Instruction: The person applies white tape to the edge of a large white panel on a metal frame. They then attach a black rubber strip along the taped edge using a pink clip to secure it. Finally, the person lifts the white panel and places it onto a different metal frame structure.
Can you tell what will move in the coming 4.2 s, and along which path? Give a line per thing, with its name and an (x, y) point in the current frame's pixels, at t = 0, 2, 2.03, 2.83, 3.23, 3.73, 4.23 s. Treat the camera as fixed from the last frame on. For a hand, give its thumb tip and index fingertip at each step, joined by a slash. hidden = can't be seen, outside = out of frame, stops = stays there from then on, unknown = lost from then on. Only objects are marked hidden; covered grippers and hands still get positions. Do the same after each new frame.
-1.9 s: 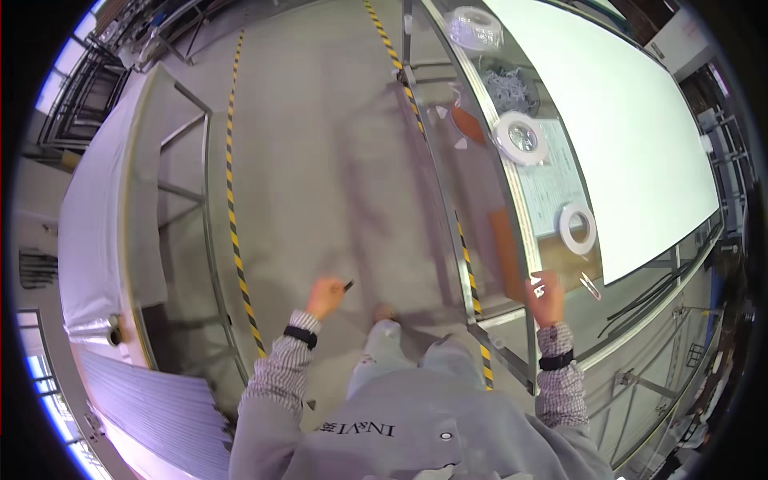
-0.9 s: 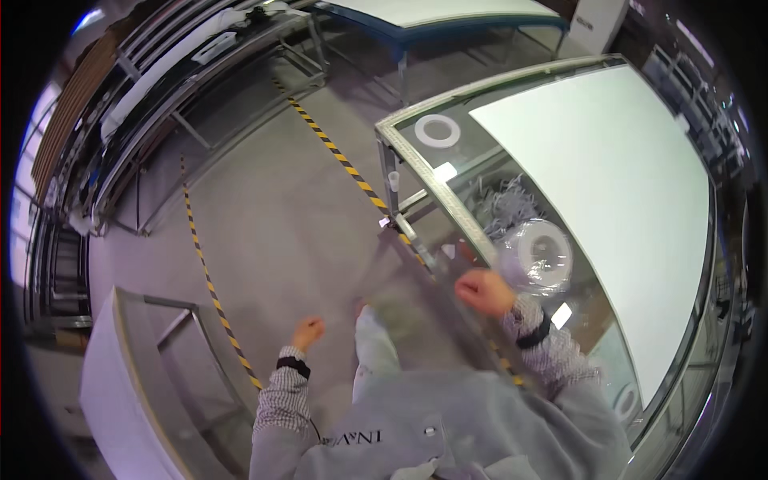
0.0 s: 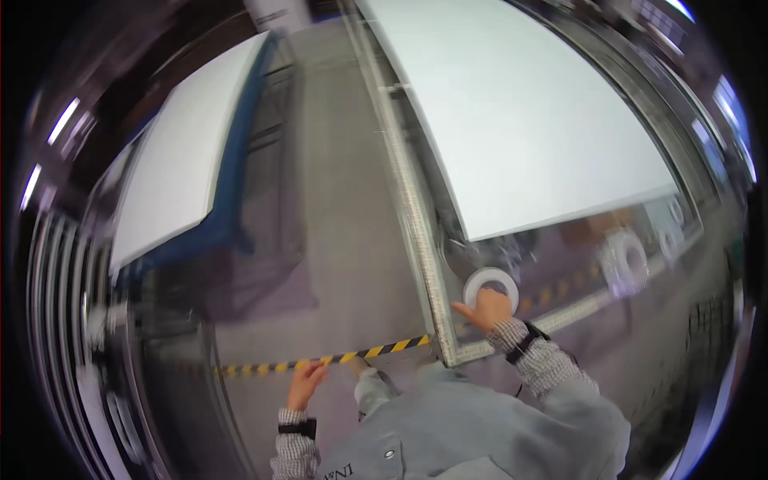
white tape roll: (491, 292) (312, 14) (313, 12) outside outside stops
left hand: (322, 368)/(324, 364) (315, 23)/(319, 17) (315, 20)/(319, 15) (321, 1)/outside outside outside outside
right hand: (460, 306)/(482, 303) (326, 22)/(328, 16) (327, 20)/(330, 13) outside outside outside outside

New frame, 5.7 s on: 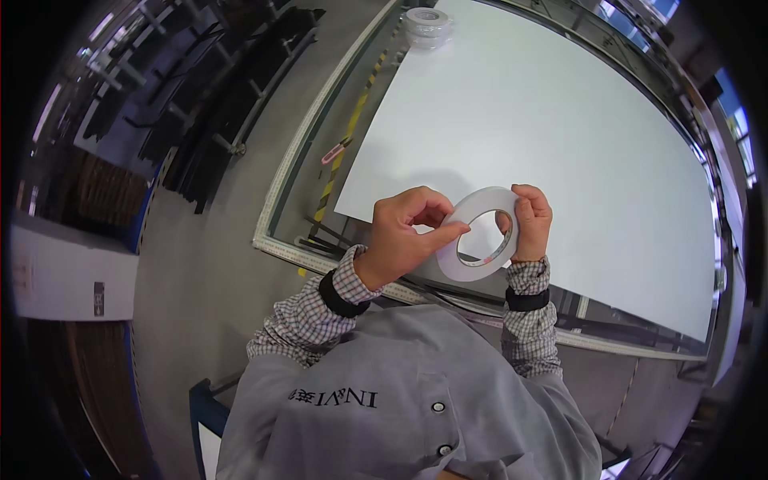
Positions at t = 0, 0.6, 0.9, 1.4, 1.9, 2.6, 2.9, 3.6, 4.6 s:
white tape roll: (480, 234) (477, 226) (483, 197) (508, 206) (448, 230) (495, 217) (492, 219) (491, 220) (488, 224)
left hand: (459, 228)/(454, 209) (447, 213)/(436, 193) (456, 195)/(442, 182) (463, 205)/(463, 195) (398, 251)/(392, 247) (377, 193)/(373, 194) (375, 191)/(371, 191) (372, 193)/(367, 193) (372, 194)/(364, 193)
right hand: (522, 196)/(510, 184) (551, 213)/(507, 194) (511, 214)/(493, 214) (535, 218)/(521, 224) (483, 235)/(463, 243) (461, 219)/(469, 216) (459, 218)/(466, 215) stops

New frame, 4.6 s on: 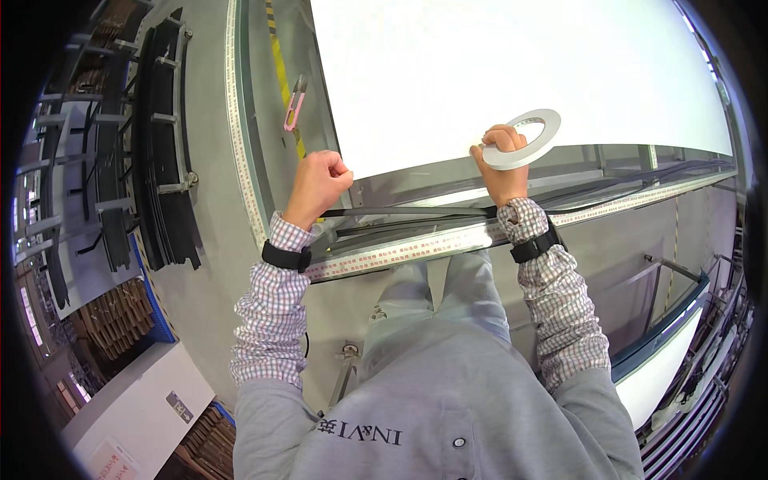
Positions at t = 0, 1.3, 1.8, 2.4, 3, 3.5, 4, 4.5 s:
white tape roll: (522, 138) (657, 138) (680, 143) (676, 144) (670, 135) (718, 149) (712, 151) (711, 150)
left hand: (349, 174)/(338, 179) (438, 186)/(432, 153) (418, 196)/(396, 162) (414, 200)/(394, 163) (647, 171)/(647, 139) stops
right hand: (476, 151)/(488, 141) (669, 147)/(662, 141) (661, 143)/(666, 142) (658, 144)/(666, 143) (662, 147)/(664, 139) (716, 149)/(714, 148) (703, 149)/(707, 148) (703, 150)/(709, 150)

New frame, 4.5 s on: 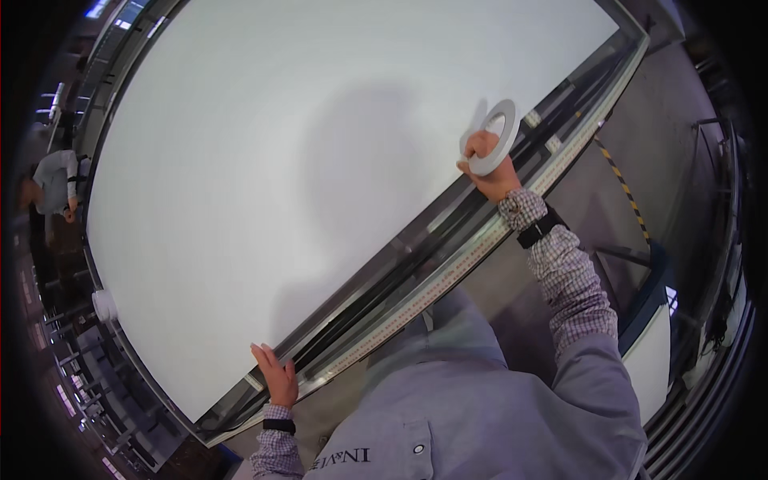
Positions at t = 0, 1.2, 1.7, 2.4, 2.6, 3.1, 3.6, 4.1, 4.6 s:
white tape roll: (493, 137) (600, 40) (597, 46) (588, 47) (599, 47) (628, 19) (620, 21) stops
left hand: (291, 359)/(266, 340) (450, 225)/(440, 183) unknown
right hand: (465, 165)/(475, 153) (583, 54)/(587, 48) (580, 61)/(586, 51) (580, 63)/(583, 51) (593, 60)/(594, 53) (620, 27)/(622, 25) (614, 31)/(617, 27) stops

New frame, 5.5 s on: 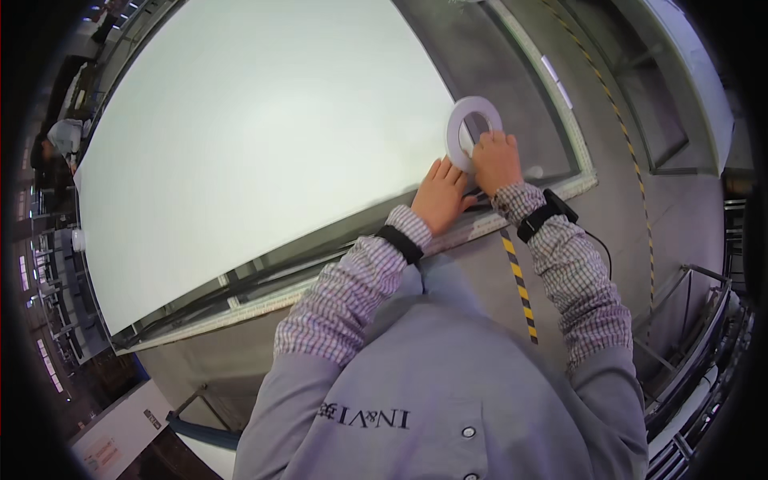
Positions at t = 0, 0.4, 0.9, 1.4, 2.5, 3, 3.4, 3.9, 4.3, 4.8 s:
white tape roll: (474, 132) (539, 148) (565, 171) (587, 181) (597, 173) (596, 174) (599, 172) (576, 178) (330, 323) (211, 333)
white tape backing strip: hidden hidden hidden (458, 162) (446, 169) (447, 169) (437, 161) (295, 245) (262, 344) (220, 423)
left hand: (471, 202)/(467, 167) (475, 199)/(471, 164) (466, 165)/(461, 162) (462, 165)/(455, 167) (450, 165)/(445, 167) (452, 168)/(441, 169) (438, 165)/(431, 170) (256, 280)/(259, 277) (250, 393)/(253, 395) outside
right hand: (475, 162)/(480, 153) (510, 156)/(515, 159) (553, 174)/(544, 173) (563, 203)/(561, 196) (566, 196)/(565, 187) (564, 197)/(564, 189) (567, 192)/(567, 187) (553, 199)/(550, 193) (335, 314)/(313, 306) (225, 338)/(225, 326)

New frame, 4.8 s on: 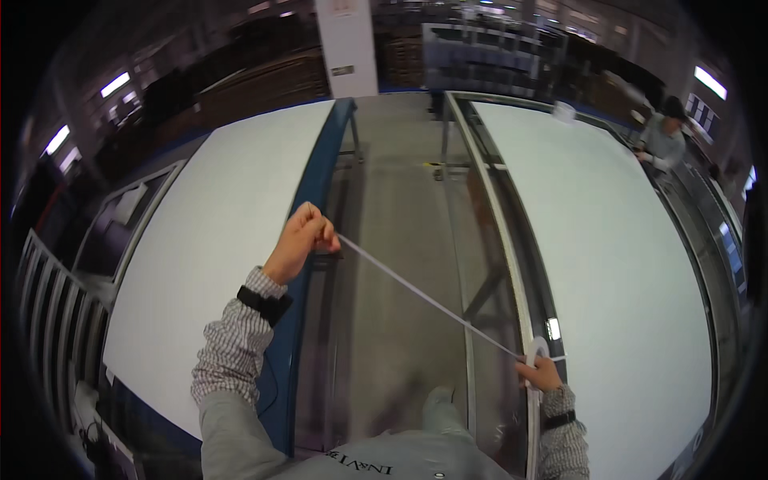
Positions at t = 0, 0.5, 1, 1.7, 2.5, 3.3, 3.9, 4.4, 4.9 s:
white tape roll: (536, 361) (468, 157) (464, 106) (458, 61) (514, 104) stops
white tape backing strip: (432, 302) (415, 191) (427, 115) (457, 89) (404, 85) (442, 95) (429, 81) (427, 72) (453, 108)
left hand: (323, 215)/(320, 223) (392, 206)/(394, 187) (422, 98)/(423, 107) (461, 89)/(467, 94) (412, 87)/(408, 88) (444, 92)/(443, 90) (433, 81)/(435, 80) (431, 74)/(433, 77) (454, 106)/(455, 108)
right hand: (518, 366)/(520, 362) (452, 183)/(465, 194) (456, 120)/(459, 127) (455, 68)/(458, 75) (508, 112)/(516, 113) (451, 100)/(451, 102) (436, 79)/(434, 82) (432, 69)/(435, 73) (459, 80)/(462, 80)

